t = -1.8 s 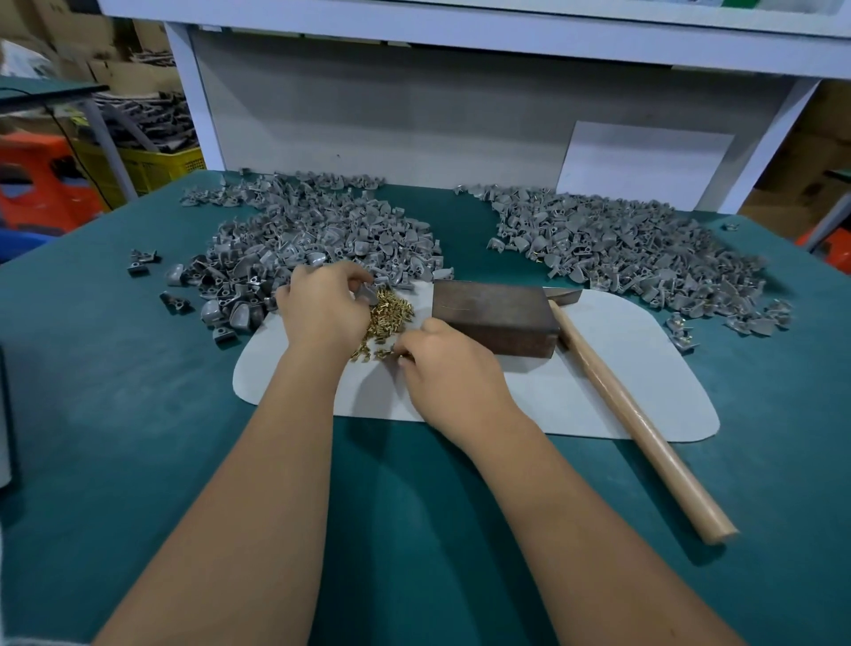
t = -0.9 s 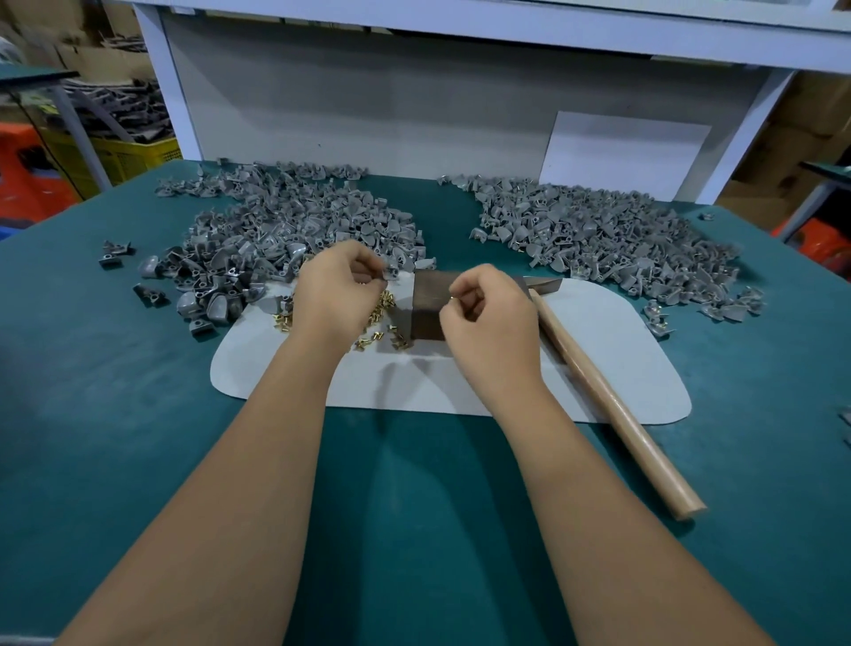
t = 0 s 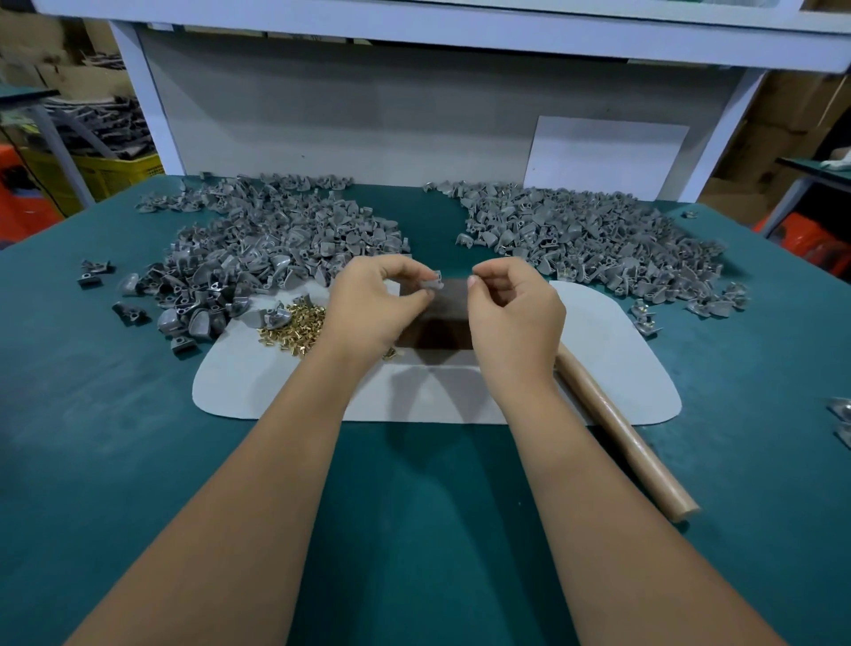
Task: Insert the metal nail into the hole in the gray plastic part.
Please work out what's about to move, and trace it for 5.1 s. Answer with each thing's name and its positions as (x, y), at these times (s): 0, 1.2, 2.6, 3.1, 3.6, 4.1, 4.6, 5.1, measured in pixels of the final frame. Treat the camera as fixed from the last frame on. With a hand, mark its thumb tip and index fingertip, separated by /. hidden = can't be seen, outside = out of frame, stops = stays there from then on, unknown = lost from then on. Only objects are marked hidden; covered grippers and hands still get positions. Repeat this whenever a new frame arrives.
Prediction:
gray plastic part: (432, 282) (445, 285) (451, 297) (451, 298) (450, 298) (446, 293) stops
small brass nail: (473, 274) (452, 280) (454, 293) (454, 293) (452, 287) (451, 282) (449, 277) (450, 283)
left hand: (425, 293)/(437, 283) (430, 284)/(440, 278) (440, 292)/(450, 286) (441, 292)/(449, 286) (442, 294)/(454, 281) (437, 286)/(448, 278) (435, 277)/(445, 277) (441, 288)/(448, 291)
right hand: (474, 280)/(468, 271) (458, 283)/(449, 275) (459, 287)/(452, 290) (461, 287)/(453, 291) (463, 289)/(454, 294) (460, 281)/(443, 283) (437, 291)/(443, 273) (448, 295)/(448, 270)

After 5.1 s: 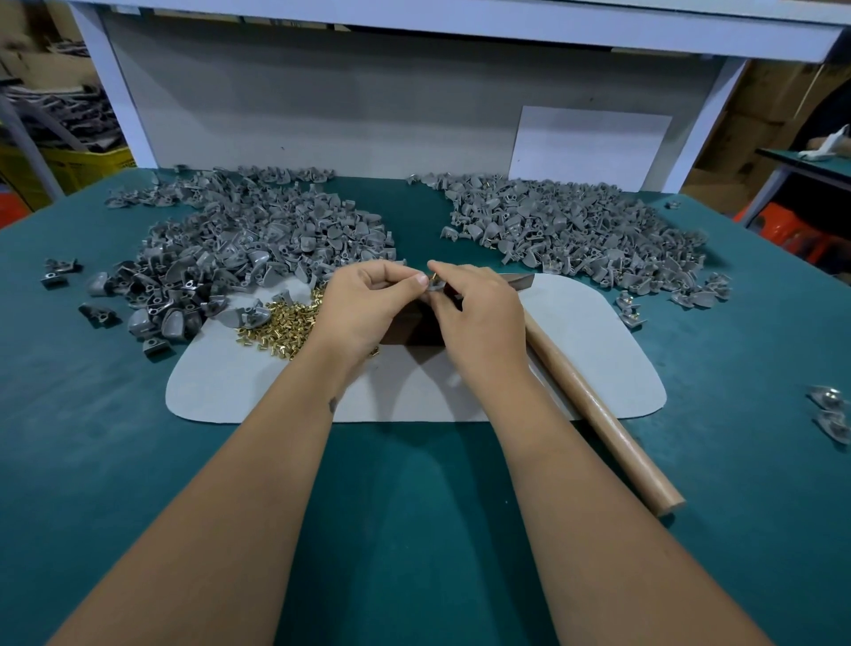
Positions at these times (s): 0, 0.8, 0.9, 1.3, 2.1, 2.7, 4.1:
right hand: (432, 290)/(431, 265) (431, 280)/(420, 265) (434, 277)/(418, 267) (446, 273)/(441, 264) (443, 283)/(435, 282) (442, 285)/(438, 290) (436, 281)/(436, 289)

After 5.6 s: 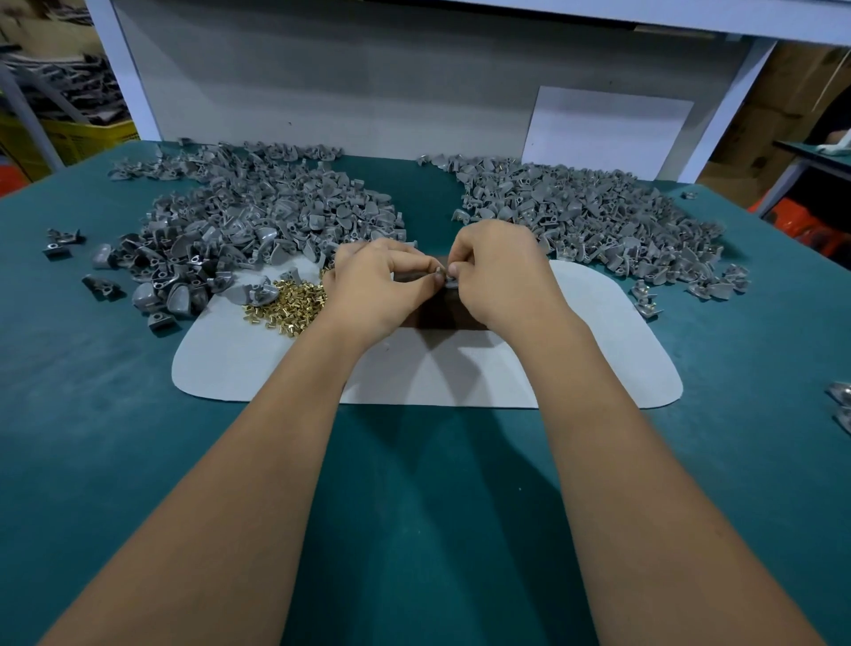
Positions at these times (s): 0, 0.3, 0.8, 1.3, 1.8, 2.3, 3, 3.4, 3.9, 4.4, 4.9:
left hand: (446, 272)/(452, 265) (446, 274)/(452, 261) (445, 270)/(453, 270) (432, 261)/(437, 263) (434, 261)/(444, 268) (434, 262)/(448, 264) (431, 268)/(454, 277) (430, 275)/(446, 281) (439, 262)/(456, 269) (436, 270)/(442, 253) (437, 272)/(451, 266)
right hand: (455, 261)/(448, 267) (455, 269)/(447, 264) (458, 268)/(454, 273) (471, 259)/(456, 231) (440, 273)/(438, 246) (442, 271)/(433, 254) (438, 281)/(444, 277) (432, 283)/(439, 277) (443, 280)/(441, 264) (472, 260)/(453, 253) (453, 262)/(455, 271)

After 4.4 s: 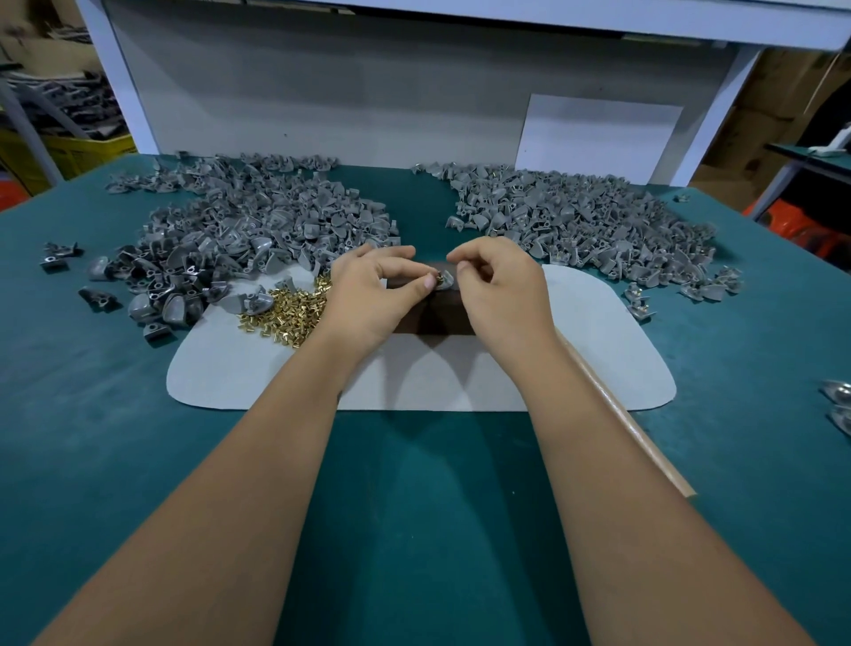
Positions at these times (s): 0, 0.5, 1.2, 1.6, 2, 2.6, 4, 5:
right hand: (464, 265)/(445, 259) (445, 268)/(448, 276) (453, 261)/(456, 275) (450, 268)/(451, 280) (484, 254)/(460, 254) (502, 272)/(480, 249) (455, 276)/(442, 273) (444, 271)/(439, 276)

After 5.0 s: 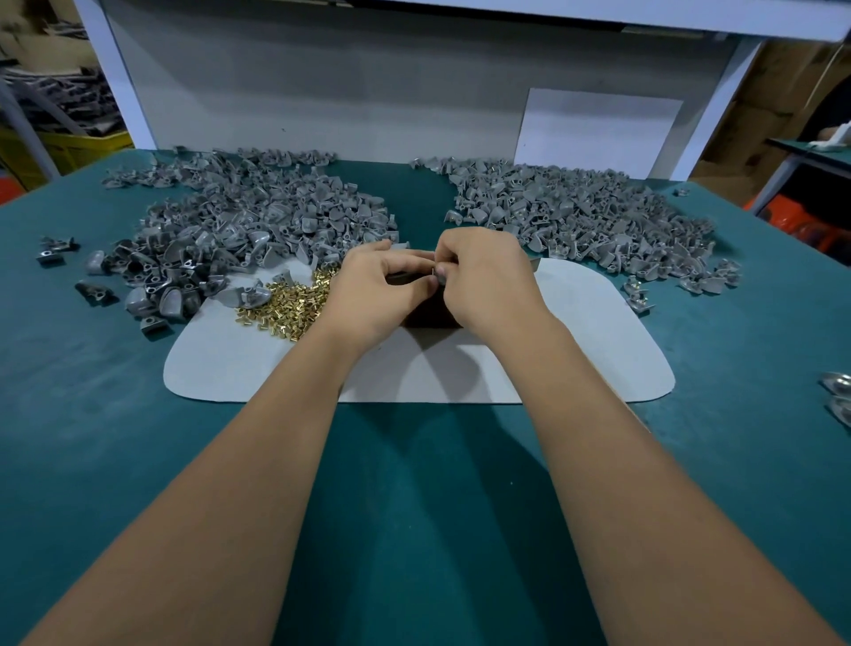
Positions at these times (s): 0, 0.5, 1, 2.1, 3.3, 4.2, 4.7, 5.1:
wooden-handled hammer: (602, 380) (602, 380) (602, 380) (602, 380) (602, 380) (603, 363) (621, 375) (621, 375)
right hand: (442, 264)/(437, 268) (473, 243)/(455, 233) (428, 280)/(439, 275) (459, 264)/(446, 254) (451, 260)/(439, 260) (556, 302)/(572, 323) (454, 261)/(443, 262) (451, 261)/(444, 268)

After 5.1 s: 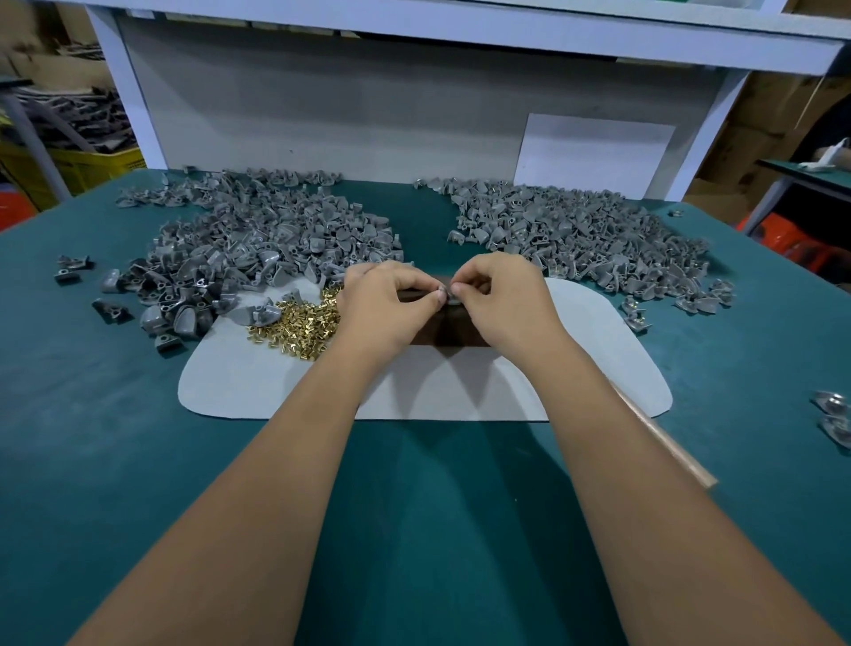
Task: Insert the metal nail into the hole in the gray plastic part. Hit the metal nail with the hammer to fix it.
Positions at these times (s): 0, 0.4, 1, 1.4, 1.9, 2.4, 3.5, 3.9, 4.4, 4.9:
wooden-handled hammer: (625, 398) (625, 398) (625, 398) (597, 377) (634, 340) (640, 324) (630, 347) (634, 337) (640, 376) (634, 389)
right hand: (456, 283)/(449, 288) (460, 282)/(448, 288) (516, 260)/(491, 264) (537, 339)/(553, 334) (584, 292)/(594, 283) (561, 275)/(553, 228) (541, 294)/(527, 249) (556, 273)/(548, 227) (591, 323)/(605, 336) (458, 270)/(451, 274)

